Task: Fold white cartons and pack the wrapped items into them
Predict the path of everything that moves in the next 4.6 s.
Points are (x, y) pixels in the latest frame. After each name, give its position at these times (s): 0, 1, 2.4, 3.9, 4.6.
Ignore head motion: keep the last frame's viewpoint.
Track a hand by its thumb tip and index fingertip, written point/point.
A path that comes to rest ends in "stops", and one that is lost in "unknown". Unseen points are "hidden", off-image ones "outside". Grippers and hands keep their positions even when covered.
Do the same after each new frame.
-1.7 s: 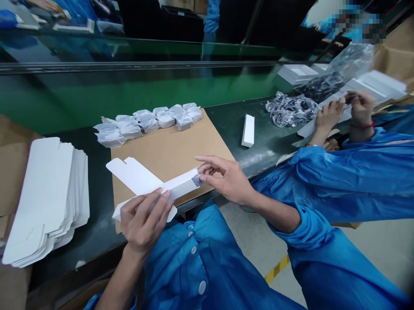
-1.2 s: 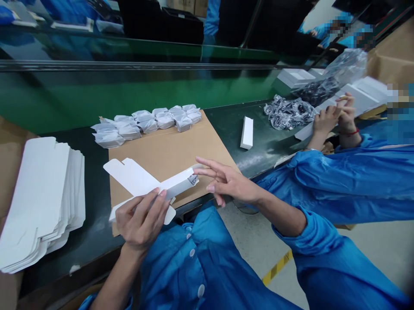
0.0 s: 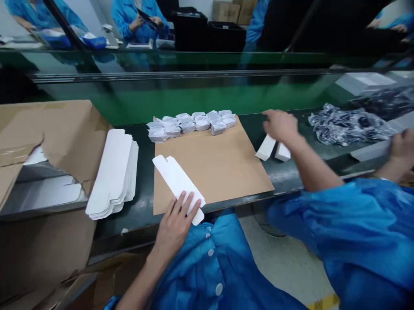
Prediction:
white carton: (178, 186) (203, 205) (180, 206) (171, 200) (171, 202)
plastic-wrapped item: hidden hidden (156, 135) (161, 142) (184, 155)
left hand: (189, 215)/(200, 201) (179, 205)/(187, 193) (192, 192)/(183, 180) (163, 185)/(169, 168) (172, 209)/(173, 192)
right hand: (257, 131)/(250, 130) (206, 217)/(196, 190) (182, 173)/(185, 173) (167, 143)/(160, 142) (185, 160)/(181, 150)

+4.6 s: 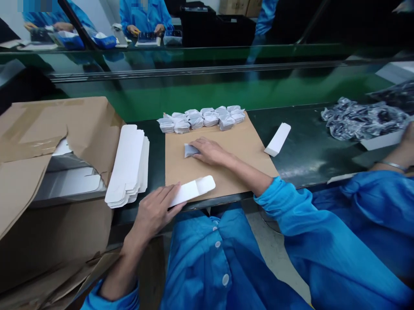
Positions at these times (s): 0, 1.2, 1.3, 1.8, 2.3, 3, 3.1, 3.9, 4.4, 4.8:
white carton: (184, 193) (199, 194) (201, 196) (203, 188) (217, 190) (259, 131) (268, 133) (280, 137) stops
white carton: hidden hidden hidden hidden hidden (130, 159) (128, 160) (172, 168) (216, 185) (213, 184)
plastic-wrapped item: (192, 151) (222, 187) (223, 190) (221, 178) hidden hidden hidden hidden hidden hidden
left hand: (183, 202)/(184, 185) (197, 207)/(199, 187) (199, 204)/(201, 186) (201, 194)/(200, 178) (217, 195)/(216, 177) (144, 187)/(122, 170) (137, 185)/(114, 171) (142, 190)/(115, 171) (178, 187)/(181, 177) (187, 185)/(190, 179)
right hand: (194, 155)/(189, 146) (224, 193)/(218, 187) (224, 194)/(216, 185) (229, 189)/(223, 160) (219, 199)/(215, 167) (241, 147)/(241, 144) (249, 148)/(249, 145) (170, 160)/(175, 164) (211, 190)/(198, 171) (218, 185)/(211, 168)

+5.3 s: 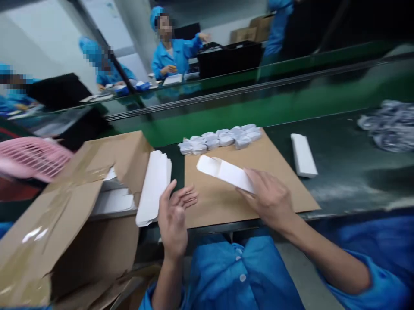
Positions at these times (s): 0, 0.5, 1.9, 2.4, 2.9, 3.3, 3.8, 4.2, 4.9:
white carton: (233, 175) (216, 218) (218, 220) (218, 201) (214, 206) (210, 195) (210, 206) (208, 205) (305, 174)
white carton: hidden hidden hidden hidden hidden hidden hidden (156, 187) (158, 177)
plastic-wrapped item: (242, 142) (242, 142) (242, 142) (242, 142) (250, 160) (254, 165) (258, 195) (239, 197) hidden
left hand: (198, 202)/(190, 180) (223, 207)/(212, 190) (214, 194)/(204, 184) (210, 198)/(214, 180) (219, 214)/(223, 197) (214, 204)/(213, 187) (215, 211)/(215, 194) (218, 209)/(216, 195) (162, 195)/(158, 181)
right hand: (242, 192)/(240, 175) (227, 197)/(220, 190) (227, 187)/(221, 168) (258, 157)/(252, 156) (244, 164)/(243, 158) (249, 166)/(249, 157) (246, 207)/(232, 196) (237, 215)/(229, 198) (260, 150)/(260, 146)

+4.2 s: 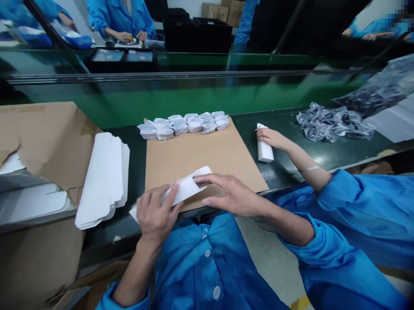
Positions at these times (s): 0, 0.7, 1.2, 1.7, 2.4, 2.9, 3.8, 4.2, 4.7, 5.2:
white carton: (173, 193) (261, 156) (263, 149) stops
white carton: (100, 179) (101, 166) (186, 195) (195, 200) (173, 181) (185, 201) (186, 195) (193, 193) (185, 196) (175, 177)
left hand: (185, 195)/(182, 181) (112, 188)/(105, 172) (152, 194)/(149, 187) (163, 206)/(165, 197) (182, 191)/(148, 169) (195, 195)/(185, 181) (194, 190)/(174, 163) (199, 191)/(180, 164) (189, 186)/(167, 162) (155, 171)/(146, 157)
right hand: (202, 199)/(195, 184) (227, 134)/(227, 129) (197, 199)/(191, 186) (200, 214)/(188, 184) (191, 201)/(188, 176) (199, 170)/(193, 172) (189, 185)/(182, 180) (194, 183)/(187, 180) (183, 192)/(172, 178) (187, 135)/(182, 135)

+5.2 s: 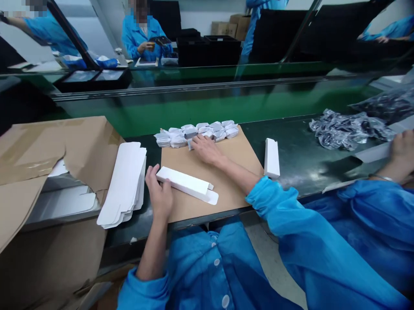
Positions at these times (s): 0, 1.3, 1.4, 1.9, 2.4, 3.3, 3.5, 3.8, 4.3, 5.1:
white carton: (186, 184) (190, 204) (190, 203) (196, 199) (243, 175) (280, 164) stops
white carton: hidden hidden hidden hidden (117, 185) (194, 171) (222, 166) (202, 191) (221, 198) (198, 185)
flat white carton blank: hidden hidden hidden hidden hidden (180, 190) (173, 194) (172, 186) stops
plastic-wrapped item: (193, 143) (225, 195) (220, 192) hidden hidden hidden hidden hidden hidden hidden
left hand: (167, 179)/(160, 165) (194, 208)/(193, 194) (196, 207)/(194, 192) (200, 207)/(199, 193) (184, 198)/(174, 178) (199, 199)/(187, 184) (186, 197)/(176, 183) (177, 189)/(184, 191) (189, 202)/(192, 192) (212, 188)/(177, 165)
right hand: (197, 144)/(192, 145) (227, 202)/(212, 186) (226, 201)/(212, 178) (230, 216)/(207, 193) (259, 158)/(254, 148) (192, 166)/(193, 166) (213, 164)/(213, 165) (211, 194)/(204, 179) (222, 204)/(211, 185) (212, 212)/(212, 184)

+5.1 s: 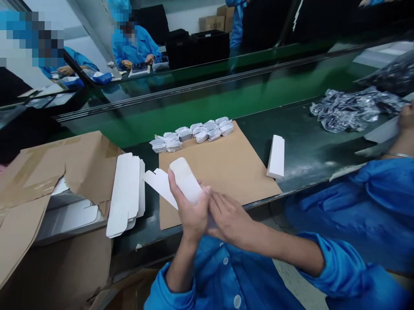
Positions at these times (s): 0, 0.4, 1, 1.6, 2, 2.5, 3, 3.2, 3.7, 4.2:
white carton: (191, 188) (200, 208) (203, 213) (203, 213) (222, 212) (223, 193) (218, 193) stops
plastic-wrapped item: hidden hidden hidden (217, 134) (217, 134) (214, 140) (215, 148) (216, 153) (227, 169) (246, 170)
bunch of plastic-wrapped items: hidden hidden hidden (214, 128) (214, 128) (214, 128) (213, 137) (210, 143) (216, 151) (215, 149)
plastic-wrapped item: hidden hidden hidden hidden hidden hidden (195, 125) (195, 125) (195, 125) (207, 121)
left hand: (204, 190)/(168, 170) (208, 197)/(191, 179) (211, 198)/(189, 179) (212, 200)/(190, 172) (223, 187)/(205, 168) (209, 181)/(206, 161) (220, 203)/(229, 188) (221, 208)/(229, 189) (210, 156)/(221, 149) (214, 118)/(210, 113)
right hand: (208, 213)/(206, 185) (204, 196)/(196, 187) (199, 189)/(202, 183) (206, 190)/(202, 189) (214, 182)/(209, 177) (218, 141)/(213, 143) (219, 154)/(213, 145) (220, 160)/(212, 150) (234, 167)/(224, 167) (251, 178)/(238, 169)

